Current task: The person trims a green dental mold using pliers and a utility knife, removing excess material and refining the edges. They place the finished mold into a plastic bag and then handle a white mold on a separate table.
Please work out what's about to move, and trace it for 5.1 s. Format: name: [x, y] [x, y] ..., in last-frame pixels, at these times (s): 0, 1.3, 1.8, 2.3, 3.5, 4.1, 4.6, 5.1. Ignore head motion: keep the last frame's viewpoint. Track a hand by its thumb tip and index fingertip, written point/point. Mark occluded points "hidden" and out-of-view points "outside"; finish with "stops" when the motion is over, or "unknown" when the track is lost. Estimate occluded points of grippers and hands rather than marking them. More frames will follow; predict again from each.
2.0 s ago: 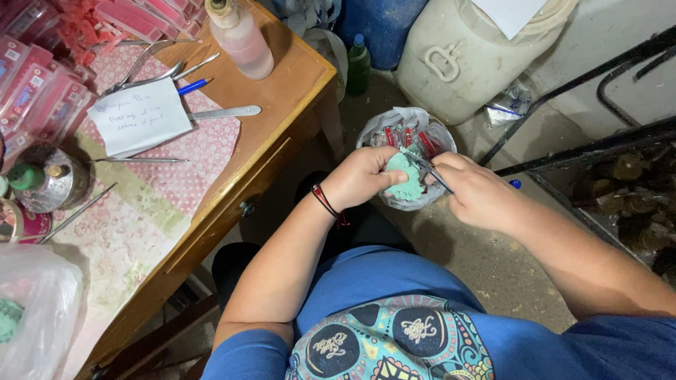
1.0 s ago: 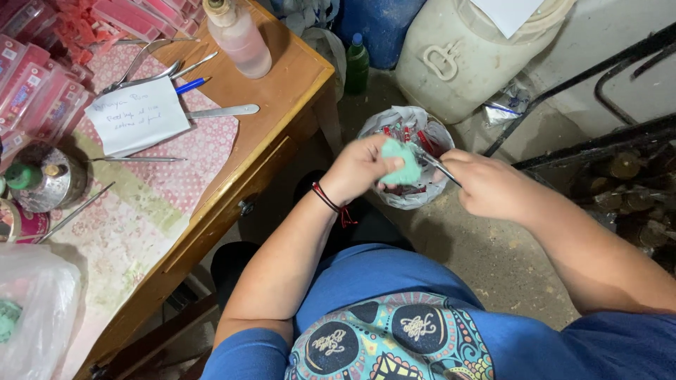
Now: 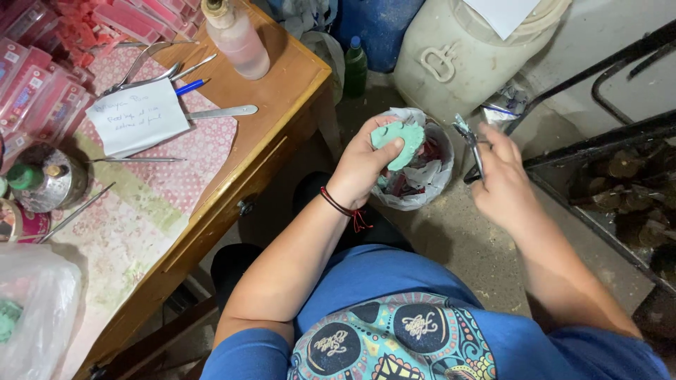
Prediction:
green dental mold: [399, 142] [113, 242] [104, 259] [241, 181] [392, 154] [387, 161] [382, 163] [376, 161]
steel cutting pliers: [472, 150] [153, 196] stops
flat steel scalpel: [219, 112] [219, 112] [230, 126] [331, 134] [419, 171] [415, 175] [431, 147] [413, 161]
left hand: [401, 141]/[399, 126] [100, 253]/[98, 212] [100, 262]/[94, 217] [241, 193]/[236, 166] [394, 163]/[393, 135] [387, 168]/[389, 145] [386, 167]/[385, 131] [377, 164]/[386, 130]
right hand: [485, 181]/[475, 142] [171, 160]/[187, 166] [254, 125]/[255, 111] [348, 150]/[335, 134] [426, 166]/[433, 187] [421, 164]/[431, 193] [440, 152]/[440, 152] [437, 153]/[427, 161]

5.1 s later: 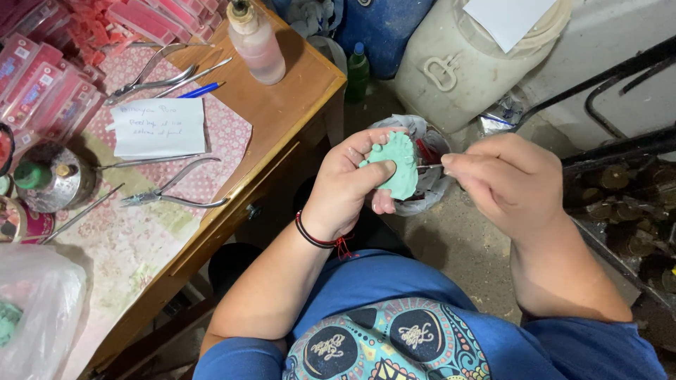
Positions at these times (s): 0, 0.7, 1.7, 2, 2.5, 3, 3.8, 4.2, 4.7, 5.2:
green dental mold: [394, 165] [403, 164] [399, 165] [396, 168] [395, 166] [399, 160] [397, 176] [398, 170] [399, 170] [419, 191]
flat steel scalpel: [435, 166] [435, 161] [429, 167] [423, 171] [422, 171] [460, 158] [452, 163] [455, 175] [458, 170] [468, 173]
left hand: [396, 167]/[404, 134] [397, 163]/[412, 145] [393, 167]/[409, 147] [389, 168]/[408, 148] [388, 166]/[406, 147] [402, 163]/[405, 135] [389, 175]/[405, 161] [400, 176]/[400, 157] [403, 182]/[396, 154] [403, 195]/[421, 158]
right hand: [457, 158]/[447, 166] [456, 153]/[445, 160] [441, 161]/[447, 173] [437, 166]/[443, 174] [440, 168]/[435, 171] [440, 169]/[441, 163] [462, 165]/[443, 157] [427, 182]/[434, 152] [415, 185]/[426, 161] [432, 198]/[426, 167]

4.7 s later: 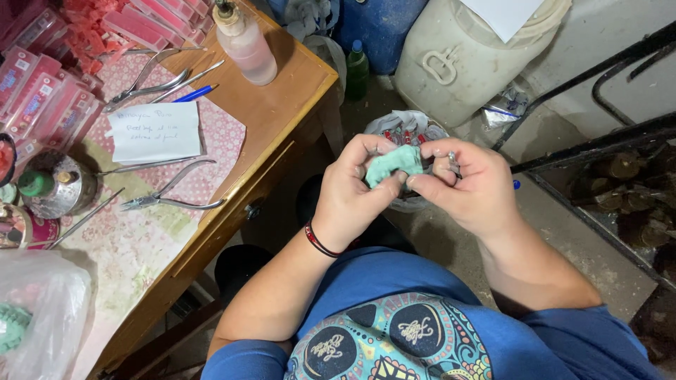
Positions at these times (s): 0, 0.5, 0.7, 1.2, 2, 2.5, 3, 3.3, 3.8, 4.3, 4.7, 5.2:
green dental mold: [394, 165] [415, 185] [415, 196] [395, 172] [398, 168] [397, 162] [394, 152] stops
flat steel scalpel: [452, 163] [463, 165] [453, 172] [446, 157] [439, 157] [434, 150] [425, 150] [435, 139] [426, 142] [418, 147] [427, 140] [421, 146]
left hand: [398, 177]/[390, 150] [397, 190]/[417, 152] [405, 214]/[423, 156] [401, 192]/[378, 162] [409, 179]/[393, 168] [405, 173]/[391, 163] [403, 164]/[388, 155] [402, 166]/[388, 157] [402, 166]/[388, 158] [400, 159]/[383, 153] [400, 164]/[387, 154] [403, 166]/[387, 154]
right hand: [411, 180]/[422, 155] [428, 192]/[421, 161] [425, 189]/[411, 165] [449, 153]/[434, 155] [410, 185]/[448, 168] [411, 173]/[451, 168] [411, 156]/[439, 165] [408, 166]/[448, 157] [406, 166]/[445, 154] [404, 159]/[436, 161] [401, 170]/[448, 150] [406, 161]/[442, 158]

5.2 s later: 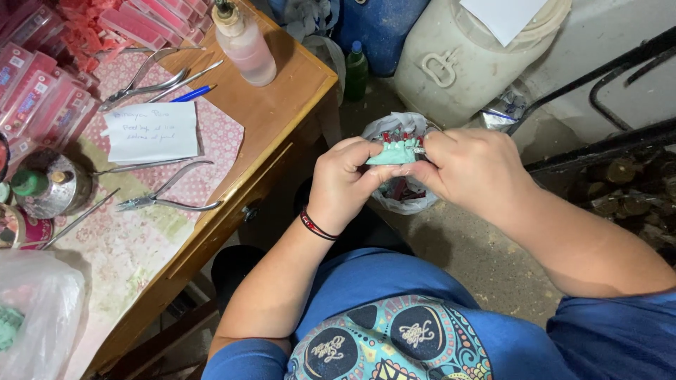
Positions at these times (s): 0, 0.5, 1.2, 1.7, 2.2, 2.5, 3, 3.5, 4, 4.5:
green dental mold: [393, 153] [395, 151] [392, 157] [392, 146] [394, 148] [399, 145] [380, 150] [98, 228] [101, 240] [121, 235]
flat steel scalpel: [420, 150] [429, 140] [419, 156] [416, 144] [419, 146] [422, 146] [325, 135] [218, 122] [244, 112] [244, 112]
wooden desk drawer: [238, 205] [238, 205] [238, 205] [238, 205] [238, 205] [238, 205] [238, 205] [238, 205] [251, 213] [284, 251]
left hand: [401, 169]/[386, 157] [401, 168]/[384, 157] [401, 168]/[385, 158] [401, 157]/[384, 147] [401, 162]/[387, 151] [402, 159]/[389, 144] [363, 165]/[365, 153] [119, 238]/[101, 234] [121, 249]/[106, 248] [130, 249]/[120, 243]
right hand: [405, 164]/[441, 161] [401, 171]/[451, 153] [406, 165]/[439, 168] [410, 146]/[434, 175] [409, 157]/[439, 158] [409, 149]/[437, 164] [469, 141]/[458, 119] [233, 110]/[212, 113] [271, 244]/[260, 234] [310, 269]/[303, 265]

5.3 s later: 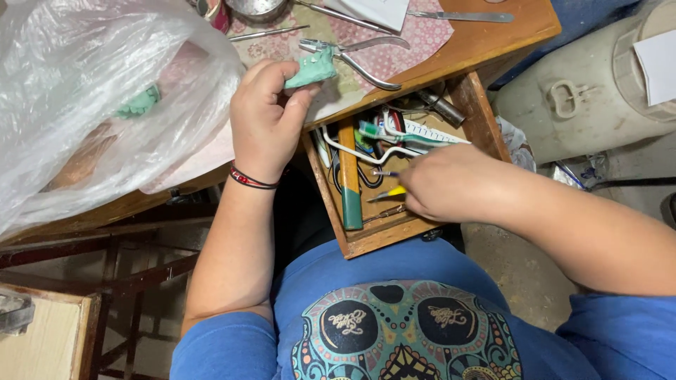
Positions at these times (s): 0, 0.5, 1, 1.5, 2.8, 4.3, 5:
green dental mold: [312, 69] [332, 85] [485, 102] [638, 129] [614, 129] [594, 131] [607, 130]
wooden desk drawer: [407, 169] [410, 161] [360, 118] stops
yellow utility knife: [399, 192] [501, 210] [522, 131] outside outside [675, 158] outside
left hand: [310, 87]/[299, 77] [337, 104]/[323, 93] [486, 120]/[480, 103] [646, 150]/[626, 141] [610, 144]/[604, 136] [593, 141]/[584, 126] [597, 141]/[593, 126]
right hand: [411, 191]/[422, 195] [486, 226]/[492, 218] [497, 137]/[499, 117] [655, 167]/outside [598, 151]/[675, 160] [617, 145]/[651, 150] [613, 143]/[639, 156]

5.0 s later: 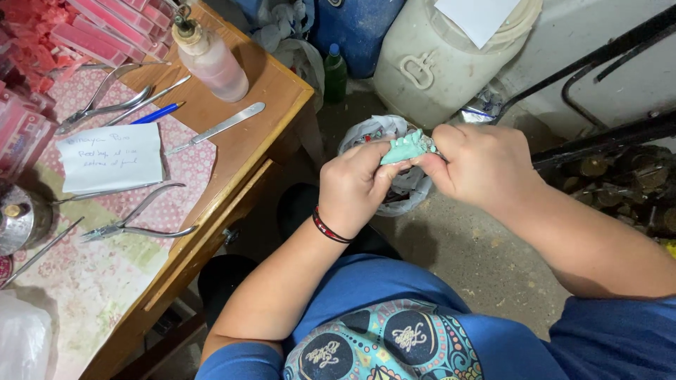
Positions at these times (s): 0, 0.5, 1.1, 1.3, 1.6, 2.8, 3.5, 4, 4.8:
green dental mold: [407, 148] [402, 146] [411, 150] [412, 152] [412, 149] [406, 151] [399, 145] [405, 149] [398, 161]
yellow utility knife: [475, 149] [478, 148] [485, 152] [487, 152] [484, 153] [470, 153] [464, 147] [470, 147] [521, 133]
left hand: [404, 162]/[396, 148] [403, 162]/[394, 154] [405, 168]/[397, 153] [408, 169]/[398, 152] [407, 165]/[396, 151] [411, 174]/[400, 160] [403, 159]/[395, 156] [410, 158]/[406, 155] [397, 180]/[398, 166]
right hand: [417, 158]/[450, 151] [416, 153]/[456, 150] [416, 168]/[456, 143] [421, 166]/[458, 147] [419, 162]/[456, 149] [420, 173]/[454, 136] [416, 151]/[449, 149] [418, 153]/[457, 150] [472, 132]/[479, 121]

